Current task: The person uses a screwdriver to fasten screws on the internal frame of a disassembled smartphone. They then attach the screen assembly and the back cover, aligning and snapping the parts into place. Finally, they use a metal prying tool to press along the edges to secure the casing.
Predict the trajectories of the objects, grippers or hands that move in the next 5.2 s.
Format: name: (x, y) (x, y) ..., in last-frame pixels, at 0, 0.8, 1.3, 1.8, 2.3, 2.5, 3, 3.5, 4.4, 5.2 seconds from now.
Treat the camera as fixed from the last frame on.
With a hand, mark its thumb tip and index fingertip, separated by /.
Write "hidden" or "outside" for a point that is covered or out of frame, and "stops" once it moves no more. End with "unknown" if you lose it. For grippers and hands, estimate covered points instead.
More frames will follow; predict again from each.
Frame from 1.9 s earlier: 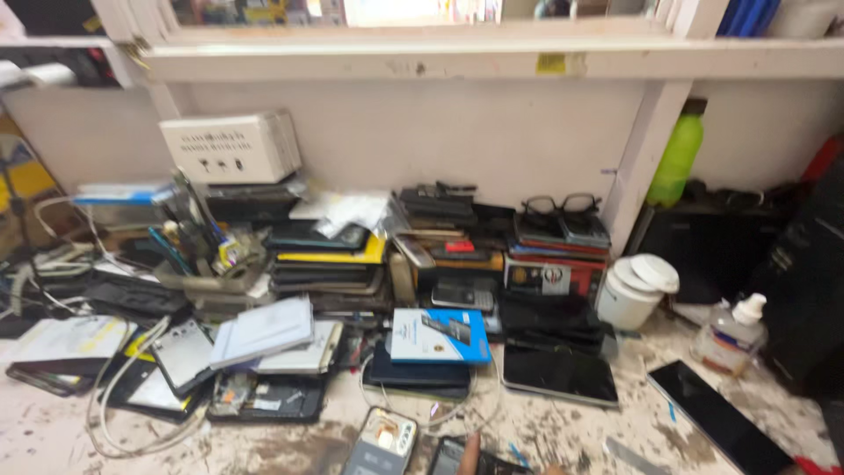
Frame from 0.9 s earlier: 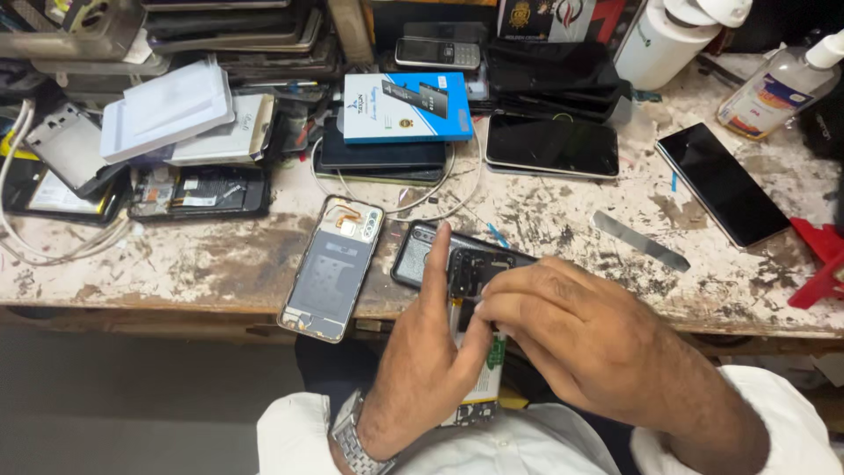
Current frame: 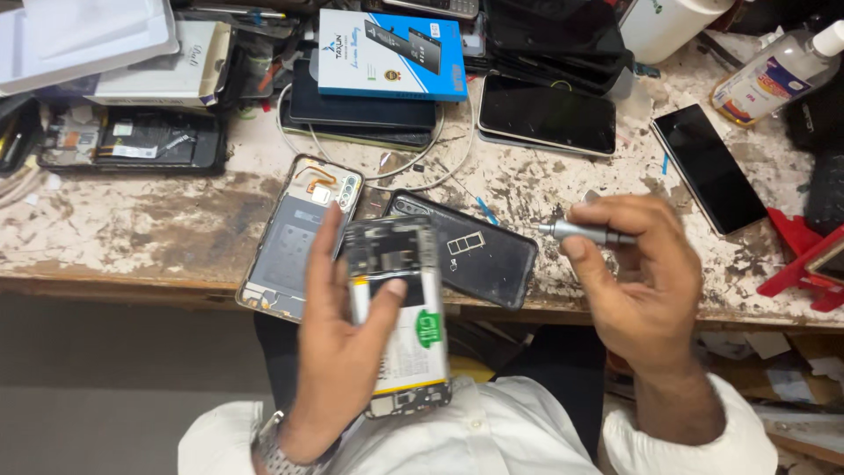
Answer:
opened smartphone with exposed battery: (400, 318) (408, 312) (454, 312) (454, 311) (462, 313) (454, 314) (458, 326) (456, 325) (458, 332) (449, 333)
silver precision screwdriver: (578, 232) (546, 263) (548, 269) (543, 271) (547, 275) (547, 267) (540, 253) (529, 250) (513, 245) (502, 245)
left hand: (396, 290)/(333, 204) (413, 280)/(419, 243) (468, 280)/(476, 266) (470, 278)/(471, 267) (481, 278)/(487, 273) (472, 280)/(458, 205) (463, 306)/(406, 194) (462, 306)/(407, 194) (464, 308)/(409, 198) (454, 307)/(396, 196)
right hand: (566, 244)/(581, 220) (540, 269)/(553, 247) (553, 275)/(568, 245) (548, 286)/(567, 261) (552, 288)/(574, 279) (552, 282)/(573, 269) (547, 272)/(565, 255) (536, 270)/(546, 255) (536, 276)/(524, 240) (521, 260)/(518, 227)

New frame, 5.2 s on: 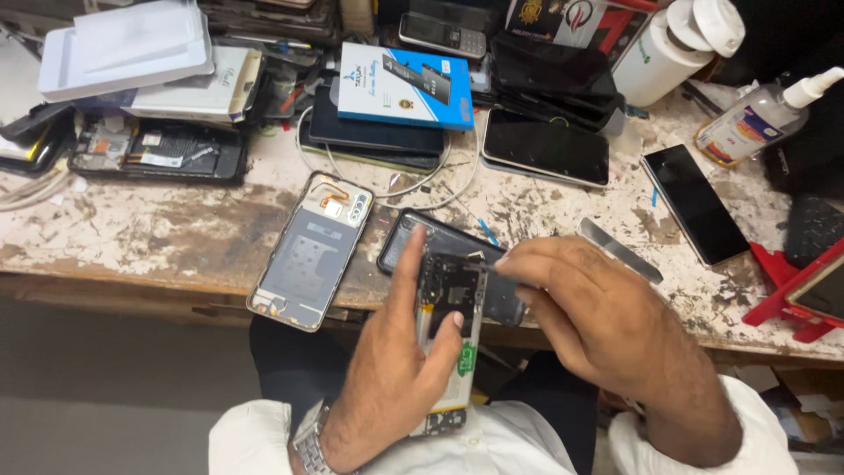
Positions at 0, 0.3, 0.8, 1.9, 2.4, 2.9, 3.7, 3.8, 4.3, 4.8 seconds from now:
opened smartphone with exposed battery: (448, 343) (440, 334) (397, 330) (438, 339) (447, 341) (444, 343) (444, 344) (445, 347) (455, 353) (454, 357)
silver precision screwdriver: (498, 268) (495, 257) (528, 266) (523, 302) (525, 306) (517, 316) (534, 306) (535, 302) (511, 285) (503, 288)
left hand: (454, 320)/(410, 221) (445, 312)/(399, 216) (398, 305)/(351, 222) (453, 310)/(460, 288) (462, 305)/(464, 298) (458, 308)/(462, 301) (448, 331)/(406, 225) (454, 334)/(406, 221) (459, 353)/(416, 235) (460, 354)/(424, 233)
right hand: (514, 282)/(512, 253) (506, 279)/(509, 259) (531, 274)/(537, 264) (534, 316)/(549, 303) (535, 323)/(550, 308) (527, 334)/(541, 319) (543, 324)/(559, 309) (545, 320)/(561, 303) (521, 300)/(534, 289) (512, 321)/(520, 288)

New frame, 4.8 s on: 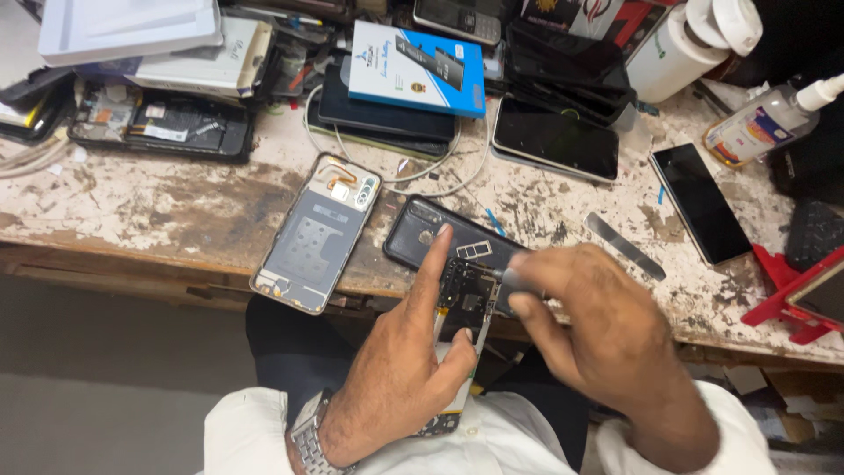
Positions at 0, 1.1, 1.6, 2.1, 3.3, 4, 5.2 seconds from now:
opened smartphone with exposed battery: (460, 343) (464, 345) (424, 339) (390, 316) (417, 325) (459, 334) (461, 341)
silver precision screwdriver: (512, 277) (505, 282) (566, 255) (537, 256) (575, 260) (537, 298) (527, 291)
left hand: (465, 340)/(436, 220) (468, 345)/(438, 228) (433, 332)/(383, 216) (392, 302)/(334, 208) (426, 302)/(431, 254) (477, 296)/(479, 288) (468, 330)/(424, 220)
right hand: (519, 310)/(529, 277) (514, 292)/(514, 265) (579, 253)/(577, 239) (533, 260)/(536, 245) (583, 266)/(593, 248) (553, 308)/(564, 288) (534, 306)/(548, 287)

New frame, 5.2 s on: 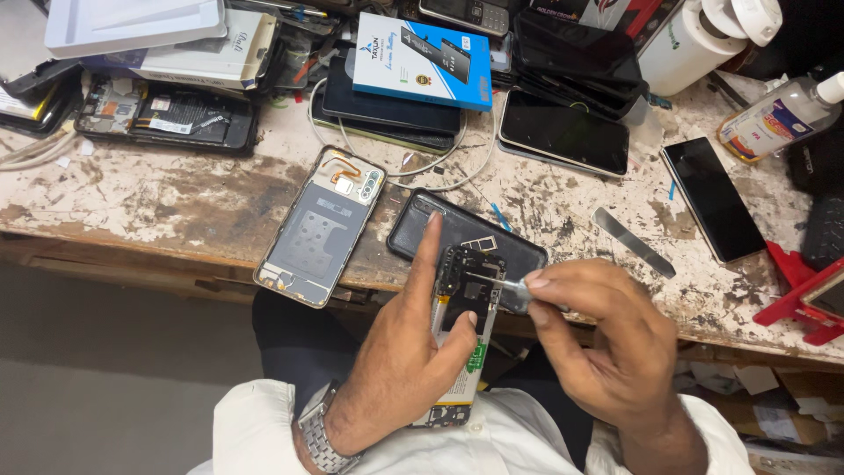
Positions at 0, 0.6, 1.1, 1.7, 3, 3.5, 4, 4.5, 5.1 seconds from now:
opened smartphone with exposed battery: (459, 336) (459, 337) (463, 339) (463, 340) (303, 298) (272, 355) (316, 327) (448, 350) (414, 267)
silver precision screwdriver: (525, 288) (500, 285) (498, 289) (489, 290) (589, 218) (587, 216) (606, 232) stops
phone back cover with grey lining: (319, 226) (319, 226) (319, 226) (319, 226) (319, 226) (319, 226) (319, 226) (523, 196) (673, 165)
left hand: (466, 326)/(423, 216) (469, 323)/(427, 210) (468, 330)/(431, 217) (469, 331)/(435, 213) (299, 278)/(267, 216) (260, 329)/(256, 290) (312, 300)/(309, 260) (446, 323)/(454, 263) (355, 238)/(390, 224)
right hand: (531, 303)/(545, 284) (500, 307)/(508, 289) (505, 315)/(508, 285) (506, 304)/(506, 277) (590, 234)/(580, 211) (584, 237)/(577, 217) (562, 273)/(557, 252) (568, 243)/(499, 183) (694, 179)/(644, 129)

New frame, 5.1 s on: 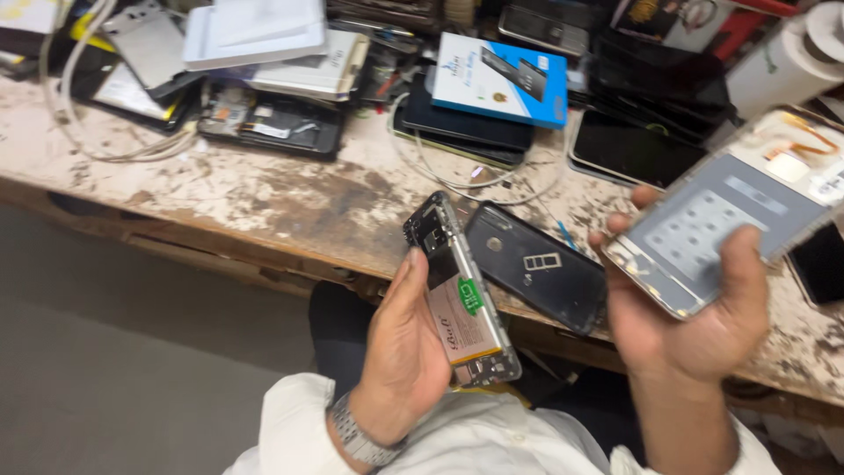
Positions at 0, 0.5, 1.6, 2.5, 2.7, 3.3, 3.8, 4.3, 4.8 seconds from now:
opened smartphone with exposed battery: (463, 289) (398, 301) (468, 292) (486, 302) (485, 306) (473, 306) (485, 320) (494, 313) (497, 315)
phone back cover with grey lining: (732, 215) (698, 240) (620, 295) (585, 289) (581, 287) (565, 280) (562, 277) (580, 272) (585, 271)
left hand: (412, 258)/(443, 247) (331, 254)/(442, 225) (456, 288)/(519, 237) (493, 312)/(533, 277) (492, 320)/(524, 249) (483, 328)/(504, 290) (493, 341)/(529, 293) (501, 333)/(533, 290) (506, 335)/(527, 262)
right hand: (750, 235)/(702, 178) (737, 264)/(694, 205) (646, 309)/(599, 281) (558, 297)/(560, 274) (548, 297)/(547, 275) (546, 301)/(538, 282) (541, 300)/(531, 285) (563, 292)/(556, 279) (573, 273)/(573, 262)

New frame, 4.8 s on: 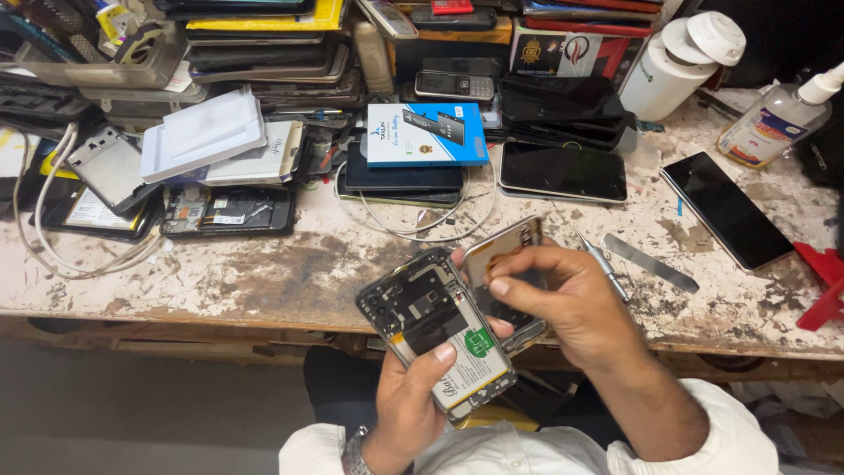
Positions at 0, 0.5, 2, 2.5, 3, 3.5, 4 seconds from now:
opened smartphone with exposed battery: (437, 335) (435, 342) (443, 345) (431, 352) (419, 349) (428, 352) (426, 351)
phone back cover with grey lining: (513, 280) (482, 267) (458, 292) (459, 293) (460, 283) (471, 286) (457, 297)
left hand: (445, 350)/(456, 284) (480, 360)/(445, 298) (486, 365)/(485, 325) (472, 348)/(450, 291) (470, 353)/(440, 291) (473, 353)/(453, 295) (474, 357)/(444, 296)
right hand: (500, 285)/(499, 274) (460, 298)/(464, 280) (435, 322)/(432, 298) (436, 317)/(431, 297) (439, 311)/(434, 291) (442, 312)/(441, 293) (434, 319)/(429, 299)

